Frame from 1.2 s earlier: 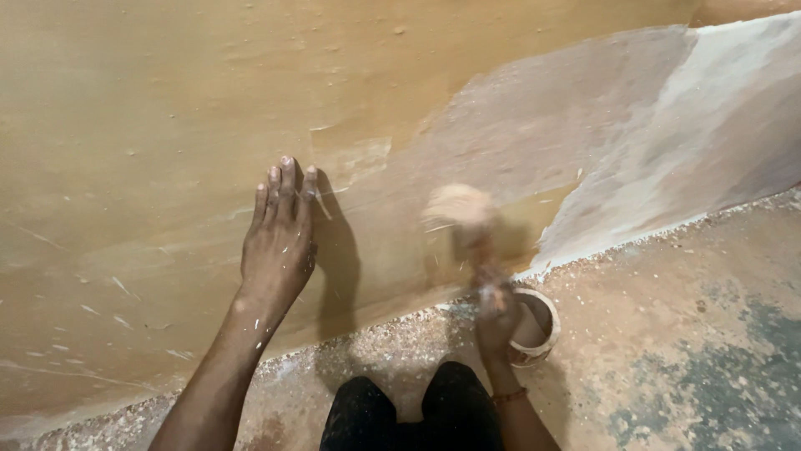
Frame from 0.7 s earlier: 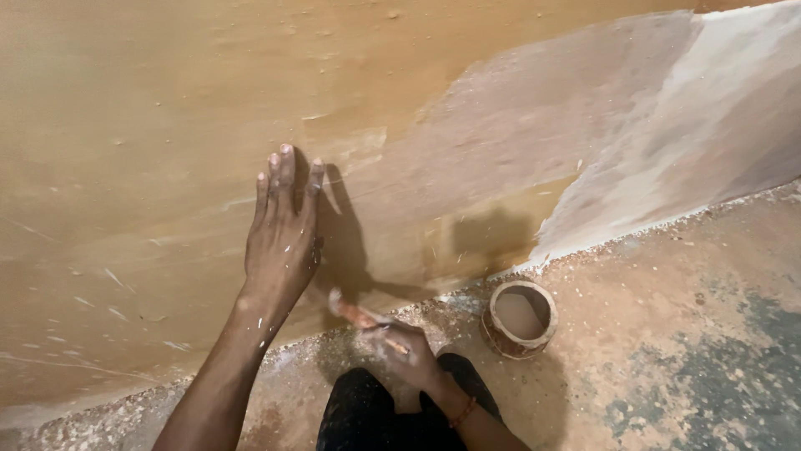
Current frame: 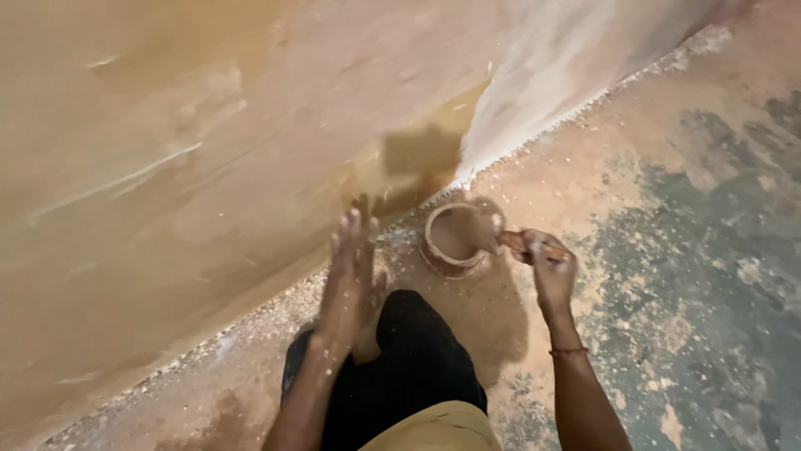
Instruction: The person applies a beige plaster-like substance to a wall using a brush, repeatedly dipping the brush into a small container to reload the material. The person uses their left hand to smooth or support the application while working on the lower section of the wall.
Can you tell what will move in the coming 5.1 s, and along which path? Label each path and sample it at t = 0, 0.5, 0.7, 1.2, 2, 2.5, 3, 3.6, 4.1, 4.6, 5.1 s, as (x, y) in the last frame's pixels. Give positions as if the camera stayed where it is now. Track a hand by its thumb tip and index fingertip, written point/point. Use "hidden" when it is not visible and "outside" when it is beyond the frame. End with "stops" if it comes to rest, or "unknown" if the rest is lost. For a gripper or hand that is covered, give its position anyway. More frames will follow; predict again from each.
paint brush with orange wooden handle: (506, 237) (461, 238) (469, 237) (506, 256) (557, 264) (507, 219) (350, 212) (313, 272) (490, 156) (414, 175) (461, 141)
left hand: (375, 258)/(377, 210) (398, 310)/(388, 263) (403, 309)/(391, 265) (408, 312)/(396, 265) (363, 309)/(348, 259) (278, 275)/(236, 221) (231, 243)/(167, 185) (244, 243)/(196, 188) (303, 233)/(270, 174) (325, 200)/(308, 136) (325, 211)/(299, 151)
right hand: (531, 235)/(523, 233) (457, 239)/(451, 231) (477, 236)/(471, 228) (530, 259)/(529, 250) (588, 261)/(582, 259) (518, 262)/(514, 239) (378, 231)/(374, 217) (328, 288)/(318, 266) (482, 175)/(486, 171) (439, 192)/(435, 179) (469, 161)/(469, 160)

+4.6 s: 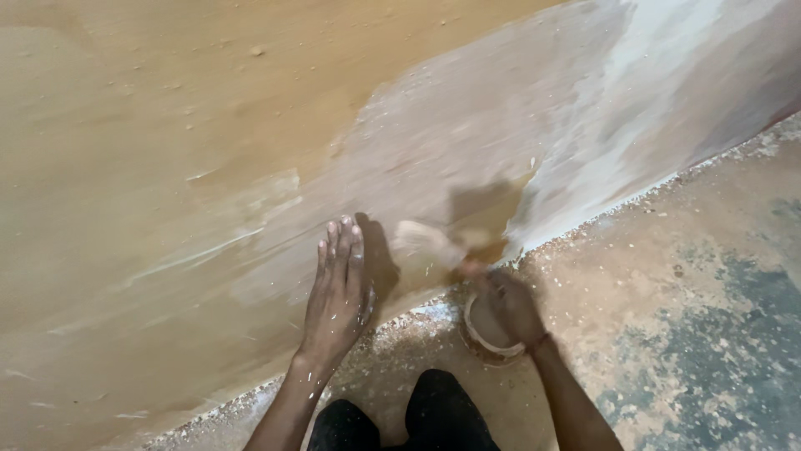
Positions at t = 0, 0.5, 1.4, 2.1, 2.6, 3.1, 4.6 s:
paint brush with orange wooden handle: (456, 259) (506, 229) (499, 244) (559, 297) (510, 321) (515, 324) (544, 333)
left hand: (365, 280)/(354, 225) (364, 291)/(345, 236) (287, 279)/(257, 217) (359, 308)/(341, 257) (406, 379)/(403, 324) (404, 388)/(397, 337) (391, 410)/(382, 353)
right hand: (480, 279)/(477, 265) (513, 249)/(514, 247) (489, 253)/(494, 230) (572, 317)/(567, 309) (507, 332)/(503, 325) (510, 321)/(521, 320) (569, 343)/(572, 334)

